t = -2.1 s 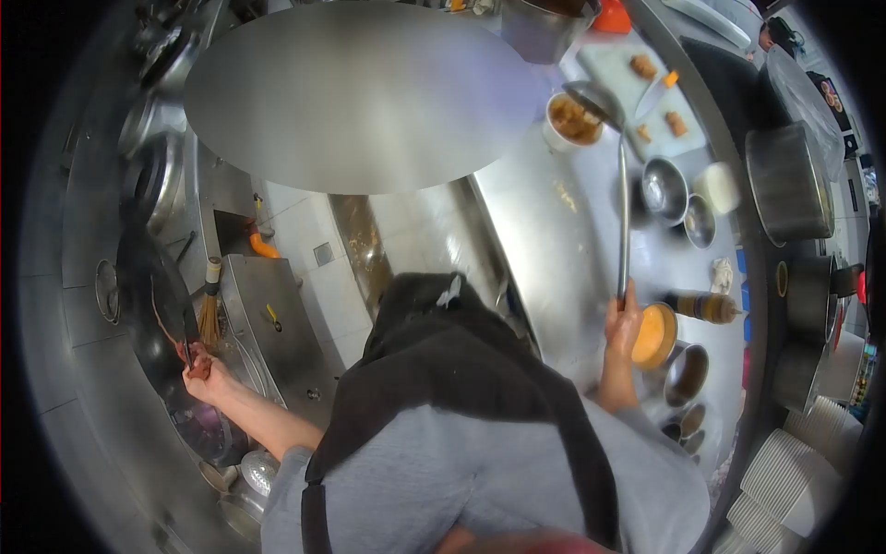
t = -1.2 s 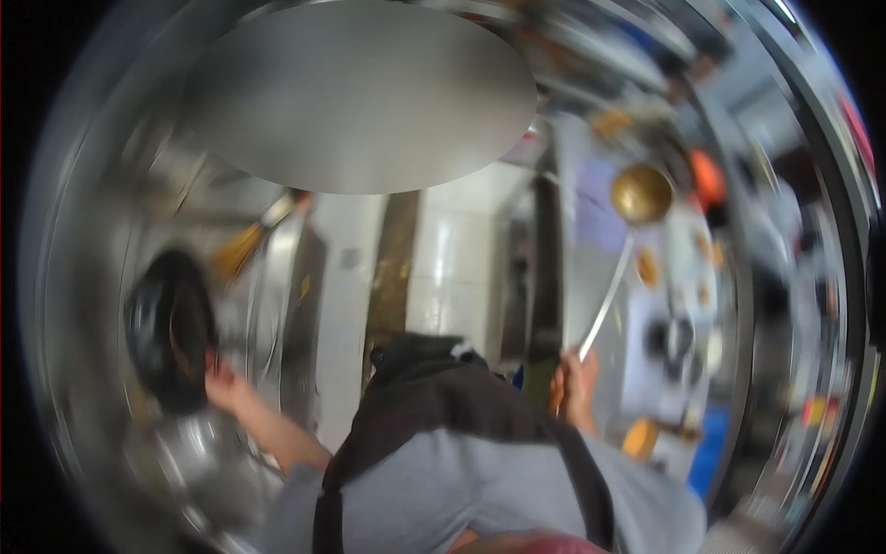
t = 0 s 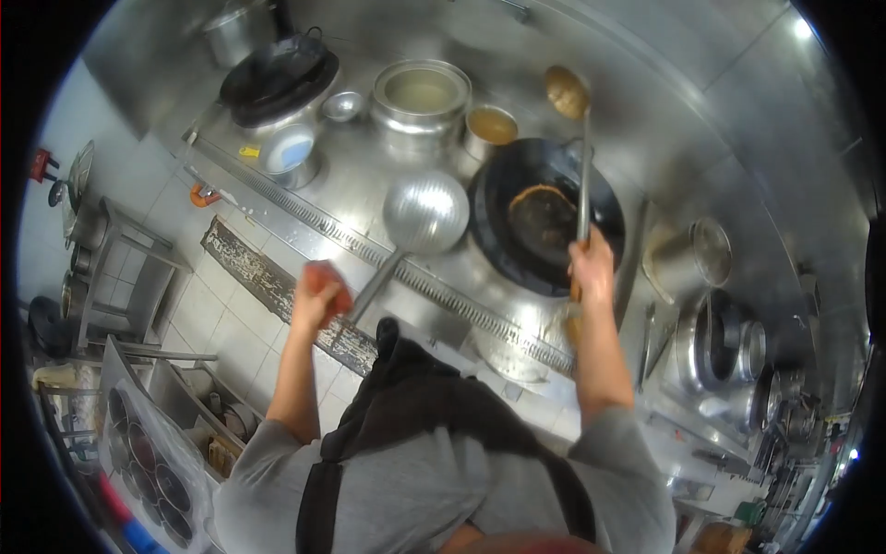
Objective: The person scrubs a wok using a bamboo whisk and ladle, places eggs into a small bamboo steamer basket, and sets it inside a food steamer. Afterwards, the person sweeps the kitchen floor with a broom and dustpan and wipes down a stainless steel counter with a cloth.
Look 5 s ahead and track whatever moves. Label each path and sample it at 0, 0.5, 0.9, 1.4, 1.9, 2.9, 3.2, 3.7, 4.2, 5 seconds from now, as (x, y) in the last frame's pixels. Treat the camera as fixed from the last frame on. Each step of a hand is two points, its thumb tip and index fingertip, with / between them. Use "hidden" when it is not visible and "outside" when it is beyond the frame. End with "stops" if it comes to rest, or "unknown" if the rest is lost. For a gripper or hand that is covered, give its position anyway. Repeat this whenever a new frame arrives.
long steel ladle with wooden handle: (586, 159) (496, 102) (418, 105) (500, 118) (588, 197) (456, 102) (574, 177) (624, 285) (556, 250) (539, 239)
bamboo wok whisk: (572, 330) (572, 330) (572, 330) (572, 330) (572, 330) (572, 330) (572, 330) (577, 339) (581, 348) (627, 268)
red cloth: (327, 287) (303, 449) (297, 359) (312, 426) (327, 377) (285, 308) (396, 290) (398, 295) (433, 309) (426, 312)
left hand: (337, 282)/(331, 268) (291, 418)/(289, 416) (286, 334)/(284, 332) (309, 407)/(304, 413) (332, 369)/(330, 365) (287, 289)/(273, 274) (415, 290)/(403, 264) (427, 296)/(405, 267) (526, 291)/(526, 287) (477, 239)/(469, 237)
right hand: (576, 242)/(584, 223) (535, 146)/(536, 135) (436, 128)/(438, 133) (530, 158)/(520, 158) (601, 264)/(606, 248) (477, 124)/(476, 128) (588, 217)/(587, 219) (613, 341)/(613, 336) (607, 381)/(611, 377) (630, 327)/(642, 319)

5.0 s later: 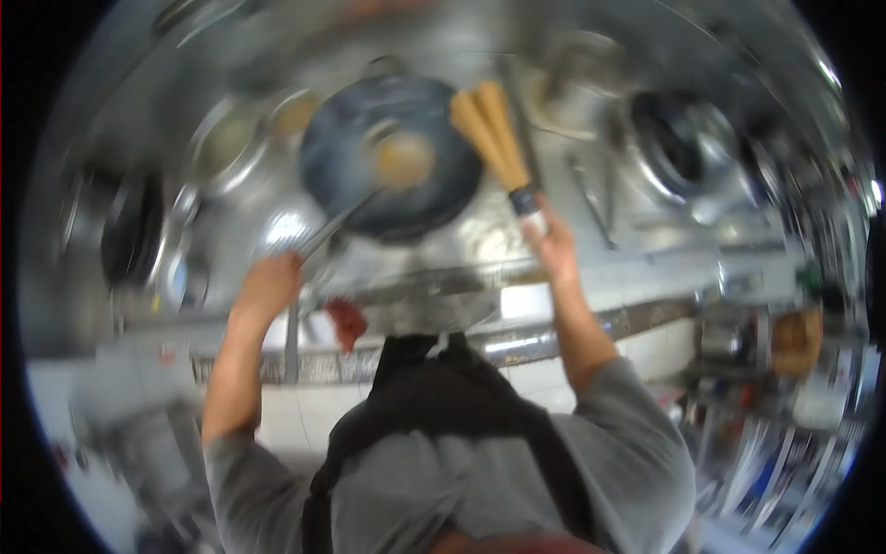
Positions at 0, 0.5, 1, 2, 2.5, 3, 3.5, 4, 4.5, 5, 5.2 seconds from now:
long steel ladle with wooden handle: (354, 208) (327, 210) (330, 202) (339, 219) (346, 220) (367, 194) (509, 195) (522, 235) (519, 217) stops
bamboo wok whisk: (498, 145) (333, 146) (368, 150) (426, 160) (426, 143) (467, 180) (601, 264) (418, 199) (328, 176) (355, 170) (358, 115)
left hand: (293, 264)/(291, 264) (258, 256)/(260, 254) (268, 251)/(271, 250) (286, 318)/(303, 315) (326, 316)/(337, 321) (372, 285)/(373, 281) (494, 272)/(487, 242) (499, 294)/(497, 278) (344, 330)/(323, 319) (354, 318)/(334, 296) (353, 318)/(339, 302)
right hand: (521, 217)/(538, 195) (413, 144)/(401, 132) (436, 155)/(424, 139) (474, 172)/(465, 151) (474, 171)/(473, 144) (502, 208)/(503, 181) (607, 318)/(620, 304) (496, 211)/(493, 183) (393, 155)/(391, 140) (423, 160)/(413, 142) (423, 108)/(419, 91)

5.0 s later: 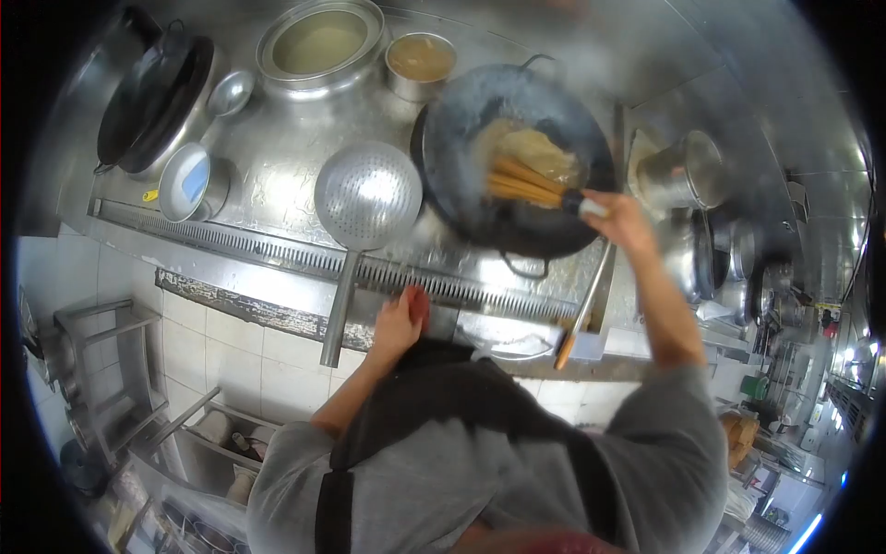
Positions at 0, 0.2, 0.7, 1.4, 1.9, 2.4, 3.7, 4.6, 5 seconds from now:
black wok: (518, 161) (518, 161) (518, 161) (501, 154) (498, 150) (502, 150) (522, 138) (523, 180) (527, 166)
bamboo wok whisk: (540, 191) (563, 134) (527, 132) (508, 123) (532, 116) (523, 120) (558, 267) (629, 294) (597, 302)
red cloth: (415, 306) (415, 308) (443, 344) (505, 264) (463, 231) (458, 229) (480, 235) (490, 289) (513, 262)
left hand: (421, 315)/(407, 284) (418, 314)/(406, 290) (455, 340)/(446, 328) (519, 254)/(514, 242) (477, 231)/(472, 215) (472, 232)/(468, 218) (490, 242)/(477, 216) (503, 286)/(501, 270) (530, 260)/(524, 246)
right hand: (591, 212)/(587, 187) (600, 155)/(600, 134) (578, 160)/(574, 145) (567, 160)/(563, 144) (587, 143)/(578, 128) (571, 153)/(569, 143) (619, 327)/(617, 302) (628, 344)/(641, 333) (604, 353)/(615, 337)

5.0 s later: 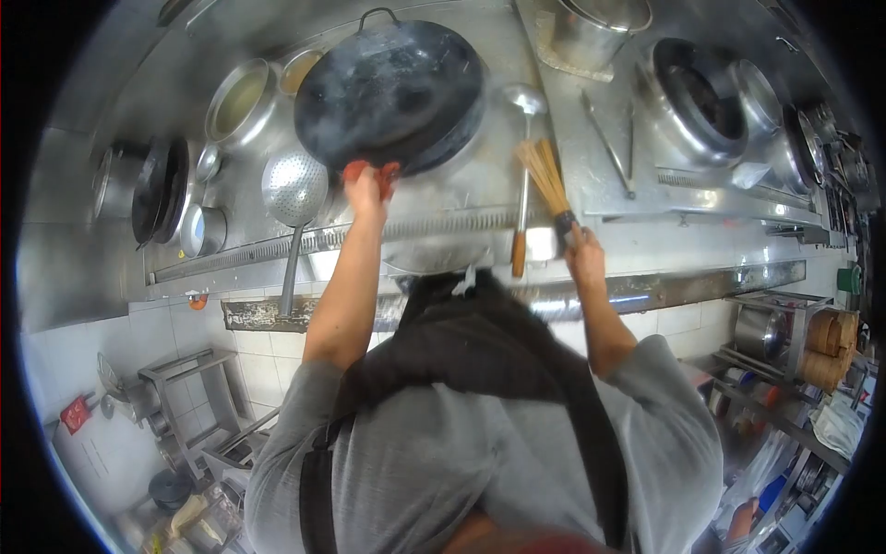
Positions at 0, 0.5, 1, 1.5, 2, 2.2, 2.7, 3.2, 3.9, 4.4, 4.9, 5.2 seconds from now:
long steel ladle with wooden handle: (525, 166) (523, 167) (444, 13) (240, 95) (229, 100) (275, 62) (457, 34) (299, 44) (222, 121) (326, 36) (454, 52) (420, 109)
red cloth: (370, 176) (383, 178) (382, 182) (321, 283) (321, 265) (323, 262) (325, 280) (315, 320) (326, 306) (325, 262) stops
left hand: (374, 166)/(368, 158) (377, 157)/(380, 154) (360, 164)/(369, 166) (314, 285)/(303, 280) (317, 268)/(304, 266) (320, 265)/(307, 263) (316, 272)/(318, 267) (305, 314)/(304, 306) (324, 310)/(305, 303) (326, 264)/(309, 263) (460, 291)/(461, 288) (505, 282)/(508, 274)
right hand: (571, 244)/(575, 220) (513, 235)/(525, 219) (441, 151)/(455, 129) (255, 107)/(259, 100) (238, 101)/(242, 101) (290, 68)/(291, 72) (505, 78)/(505, 70) (358, 74)/(354, 57) (233, 116)/(236, 116) (366, 45)/(370, 42) (539, 107)/(527, 84) (537, 158)/(510, 134)

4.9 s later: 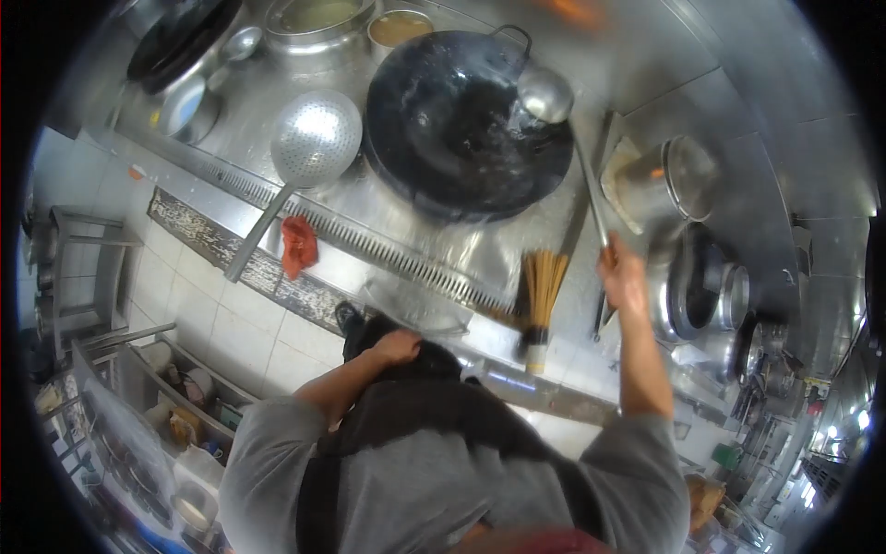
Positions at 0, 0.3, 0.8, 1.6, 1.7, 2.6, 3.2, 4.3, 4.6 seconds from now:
long steel ladle with wooden handle: (581, 159) (509, 176) (493, 167) stops
left hand: (416, 345)/(415, 340) (450, 349)/(455, 342) (319, 374)/(317, 366) (361, 469)/(360, 467) (327, 491)/(326, 487) (397, 509)/(397, 505) (318, 518)/(310, 506) (359, 483)/(360, 480) (377, 473)/(375, 472)
right hand: (606, 256)/(609, 230) (569, 289)/(564, 257) (409, 312)/(402, 298) (363, 390)/(357, 381) (359, 396)/(353, 387) (309, 453)/(304, 442) (302, 452)/(298, 442) (323, 418)/(331, 417) (425, 396)/(424, 394)

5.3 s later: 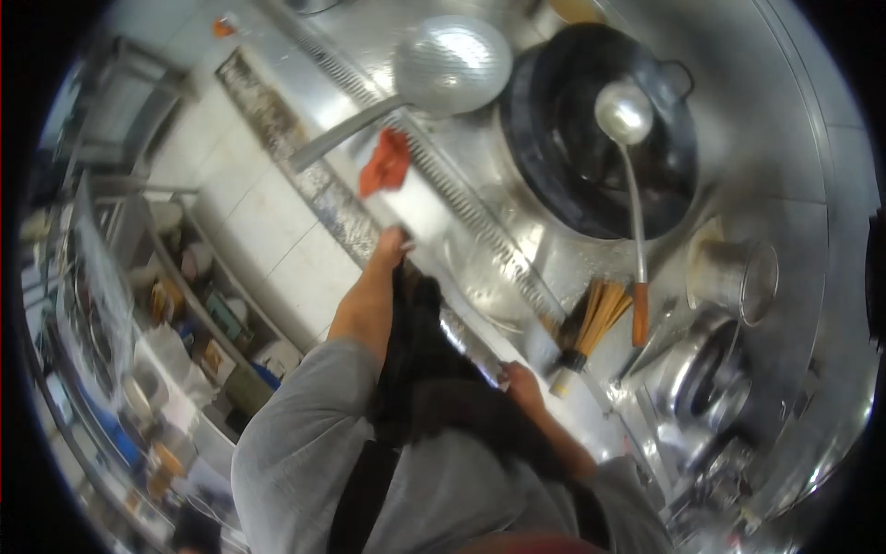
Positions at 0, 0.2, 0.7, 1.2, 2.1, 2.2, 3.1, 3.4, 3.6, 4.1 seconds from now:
red cloth: (385, 162) (385, 162) (385, 164) (361, 284) outside outside outside outside outside hidden
left hand: (412, 242)/(406, 231) (404, 225)/(407, 222) (359, 187)/(351, 180) (363, 292)/(368, 280) outside outside (417, 525)/(410, 521) (456, 541)/(449, 538) (490, 537)/(485, 535) (583, 518)/(582, 512)
right hand: (500, 373)/(502, 361) (491, 355)/(496, 343) (483, 348)/(485, 348) (488, 328)/(487, 313) (349, 346)/(343, 334) (345, 362)/(341, 350) (354, 391)/(350, 387) (335, 432)/(332, 428) (376, 482)/(372, 479) (489, 535)/(486, 535)

